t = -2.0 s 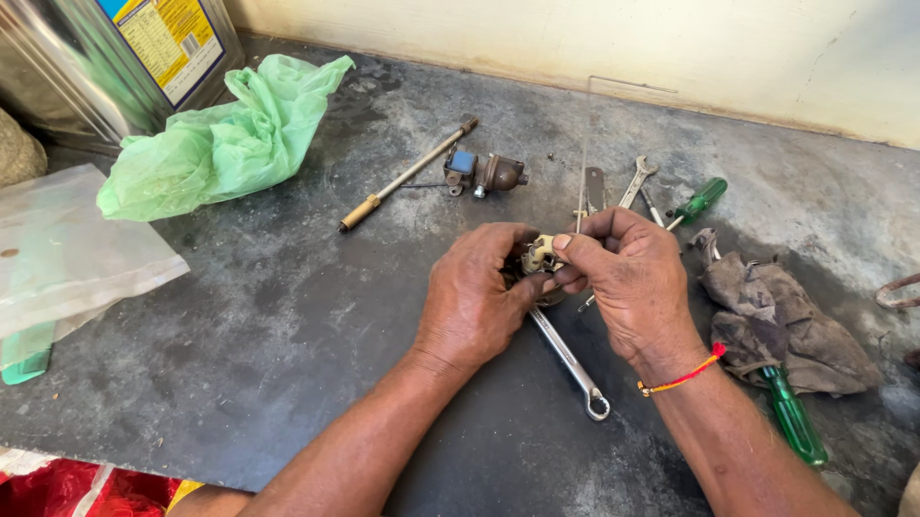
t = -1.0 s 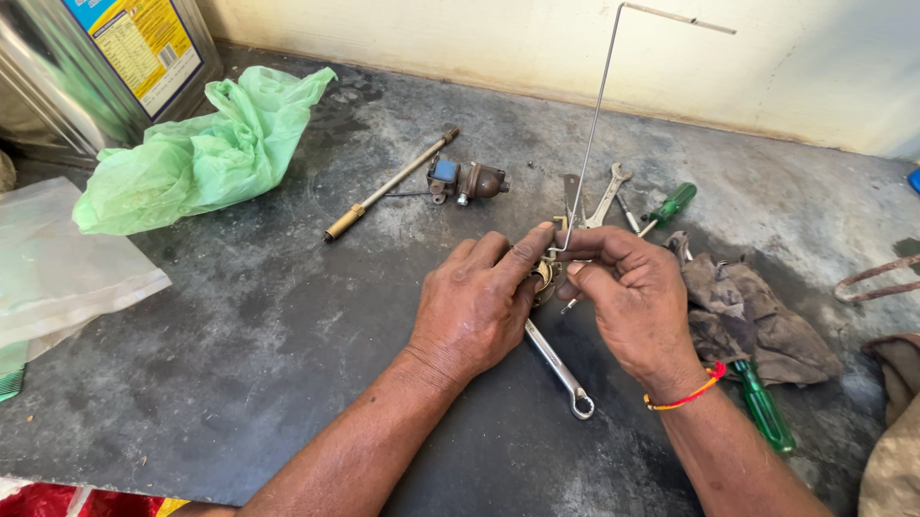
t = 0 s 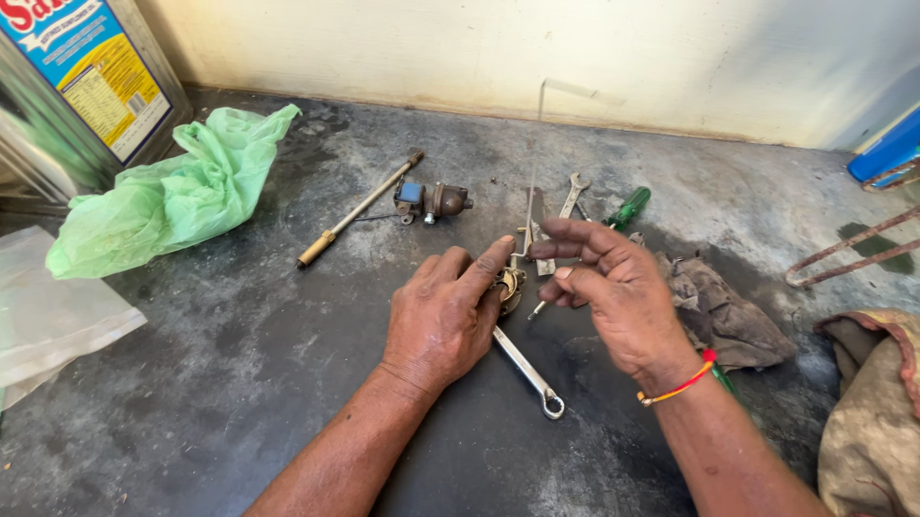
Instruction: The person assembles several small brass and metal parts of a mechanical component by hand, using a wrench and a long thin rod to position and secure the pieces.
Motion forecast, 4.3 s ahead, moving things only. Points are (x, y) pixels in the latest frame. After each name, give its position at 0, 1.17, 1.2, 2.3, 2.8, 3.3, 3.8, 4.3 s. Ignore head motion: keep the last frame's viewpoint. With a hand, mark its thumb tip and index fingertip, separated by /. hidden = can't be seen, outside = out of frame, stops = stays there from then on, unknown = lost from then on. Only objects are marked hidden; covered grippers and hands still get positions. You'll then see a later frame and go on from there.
long bent wire rod with brass pivot: (535, 165) (519, 173) (518, 174) (514, 196) stops
small brass lever: hidden hidden hidden (574, 260) (614, 242) (658, 236) (712, 226) (593, 266)
flat steel blade tool: (539, 223) (550, 238) stops
left hand: (500, 293)/(506, 236) (495, 293)/(495, 233) (495, 294)/(495, 234) (492, 284)/(486, 222) stops
right hand: (565, 274)/(546, 230) (570, 268)/(567, 251) (573, 266)/(568, 246) (582, 261)/(578, 246) (621, 246)/(617, 233) (653, 244)/(659, 234) (686, 232)/(694, 225) (589, 274)/(588, 244)

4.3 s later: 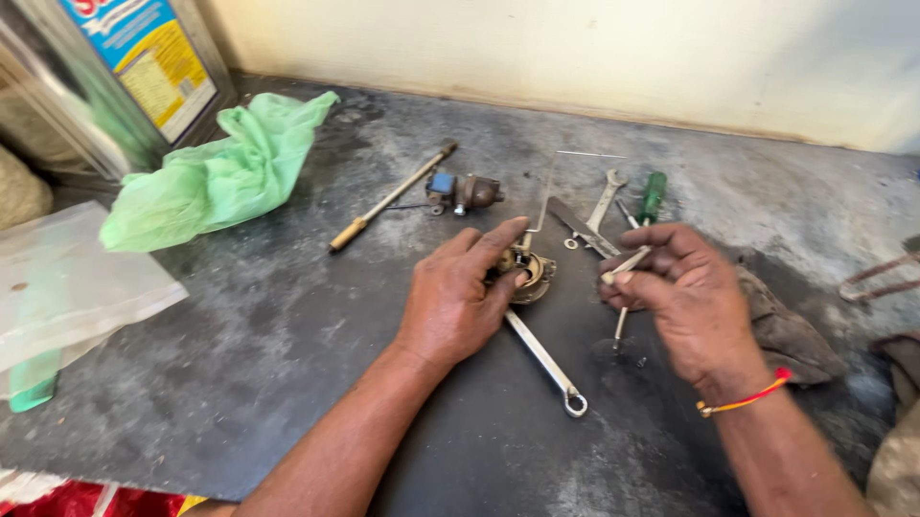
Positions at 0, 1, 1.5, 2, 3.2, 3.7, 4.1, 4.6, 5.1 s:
long bent wire rod with brass pivot: (548, 190) (550, 194) (550, 194) (551, 196) (550, 196) (552, 197) (556, 195) (560, 195) (563, 200)
small brass lever: (627, 264) (544, 269) (535, 275) stops
left hand: (520, 276)/(521, 214) (521, 286)/(528, 219) (522, 288)/(527, 221) (527, 289)/(526, 222) (516, 289)/(528, 223) (518, 288)/(528, 224) (519, 290)/(529, 226) (533, 289)/(529, 226) (537, 298)/(528, 225)
right hand: (622, 272)/(622, 241) (552, 271)/(557, 248) (541, 276)/(548, 263) (534, 278)/(542, 267) (539, 272)/(544, 261) (534, 276)/(544, 268) (531, 278)/(542, 270) (531, 279)/(543, 266) (558, 278)/(545, 264)

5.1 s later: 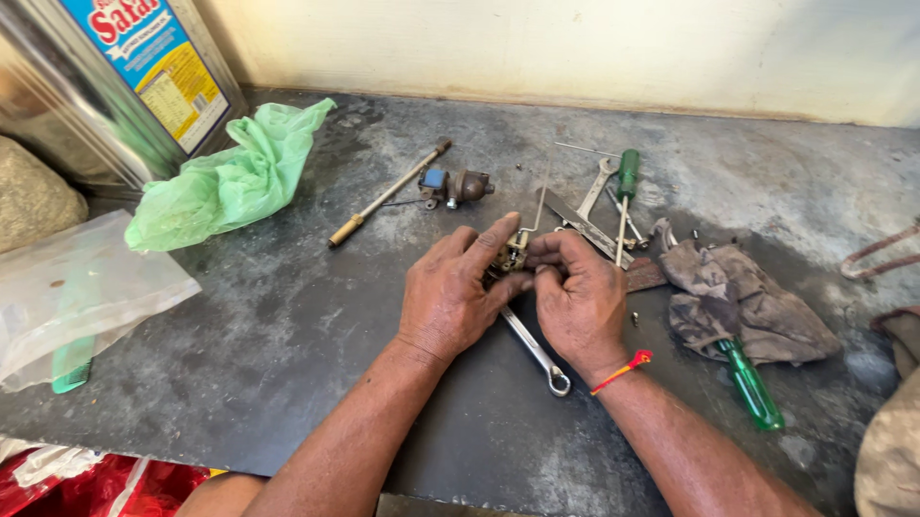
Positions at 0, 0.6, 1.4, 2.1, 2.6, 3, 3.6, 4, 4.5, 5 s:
metal carburetor body: (507, 270) (514, 273) (512, 271) (500, 271) (483, 260) (481, 258) (478, 260) stops
long bent wire rod with brass pivot: (545, 185) (547, 182) (555, 183) (543, 178) (520, 172) (510, 170) (502, 172) (499, 173) (506, 173) (500, 152)
small brass lever: (519, 257) (520, 256) (516, 254) (508, 257) (491, 241) (489, 234) (489, 237) stops
left hand: (525, 282)/(512, 211) (519, 270)/(514, 209) (509, 250)/(514, 225) (497, 253)/(501, 230) (479, 233)/(486, 221) (471, 230)/(482, 221) (474, 228)/(484, 220) (470, 231)/(479, 221) (475, 217)/(469, 240) (488, 204)/(496, 218)
right hand: (546, 262)/(533, 249) (529, 262)/(528, 252) (516, 261)/(521, 250) (510, 265)/(514, 250) (498, 251)/(498, 234) (497, 244)/(497, 229) (493, 245)/(493, 233) (492, 248)/(493, 234) (489, 252)/(492, 243) (490, 252)/(493, 245)

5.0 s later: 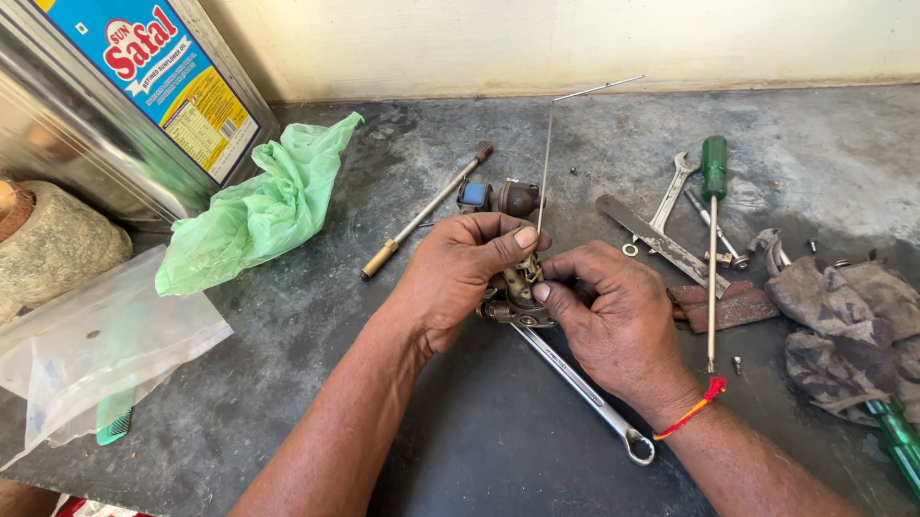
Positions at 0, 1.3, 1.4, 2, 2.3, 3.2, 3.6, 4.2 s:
small brass lever: (535, 274) (541, 274) (541, 273) (545, 267) (573, 248) (536, 279) stops
left hand: (534, 232)/(545, 245) (534, 236)/(544, 245) (536, 236)/(543, 244) (532, 238)/(542, 243) (547, 249)/(554, 252) (533, 238)/(540, 244) stops
right hand: (539, 287)/(543, 278) (546, 284)/(552, 273) (547, 282)/(554, 274) (552, 276)/(560, 269) (584, 241)/(582, 237) (538, 288)/(542, 285) (540, 287)/(543, 278) (543, 289)/(542, 262)

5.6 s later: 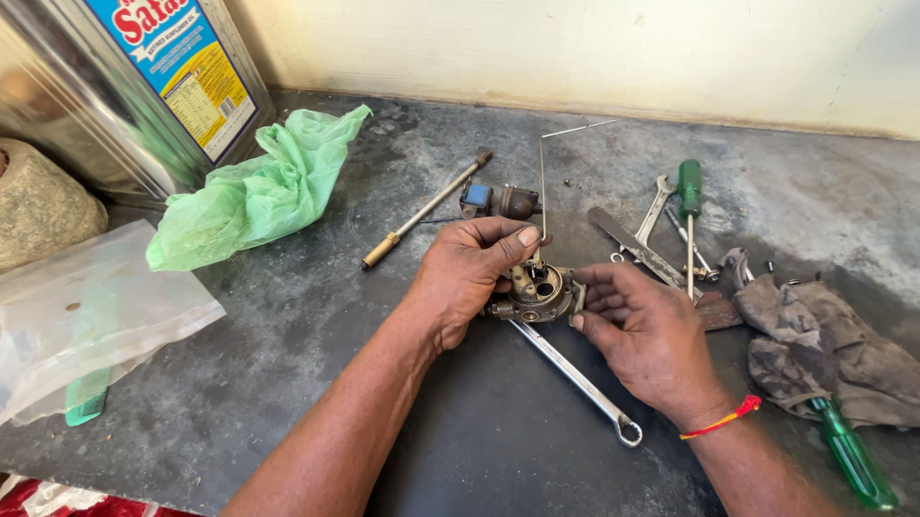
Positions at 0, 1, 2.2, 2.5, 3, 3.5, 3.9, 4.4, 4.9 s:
long bent wire rod with brass pivot: (543, 187) (530, 169) (528, 167) (528, 168) (526, 165) (523, 165) (530, 180) stops
small brass lever: (579, 297) (551, 271) (552, 272) (541, 271) (553, 267) (546, 268) (542, 270) (546, 264) (543, 261)
right hand: (573, 317)/(571, 279) (559, 284)/(554, 263) (566, 285)/(554, 253) (549, 290)/(550, 253) (554, 274)/(560, 257) (549, 274)/(553, 258) (547, 275)/(551, 255) stops

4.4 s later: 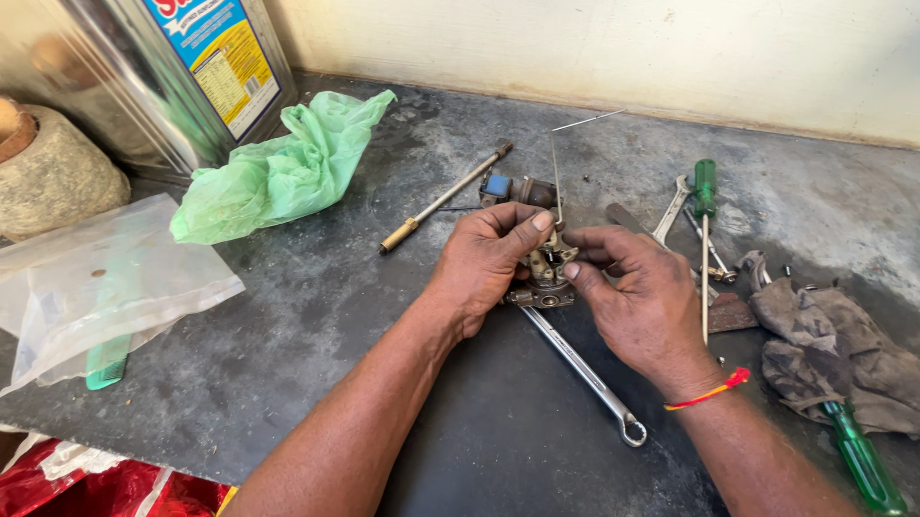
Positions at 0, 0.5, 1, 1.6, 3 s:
right hand: (569, 268)/(575, 238) (570, 261)/(573, 240) (568, 262)/(577, 250) (569, 269)/(580, 257) (568, 276)/(569, 260)

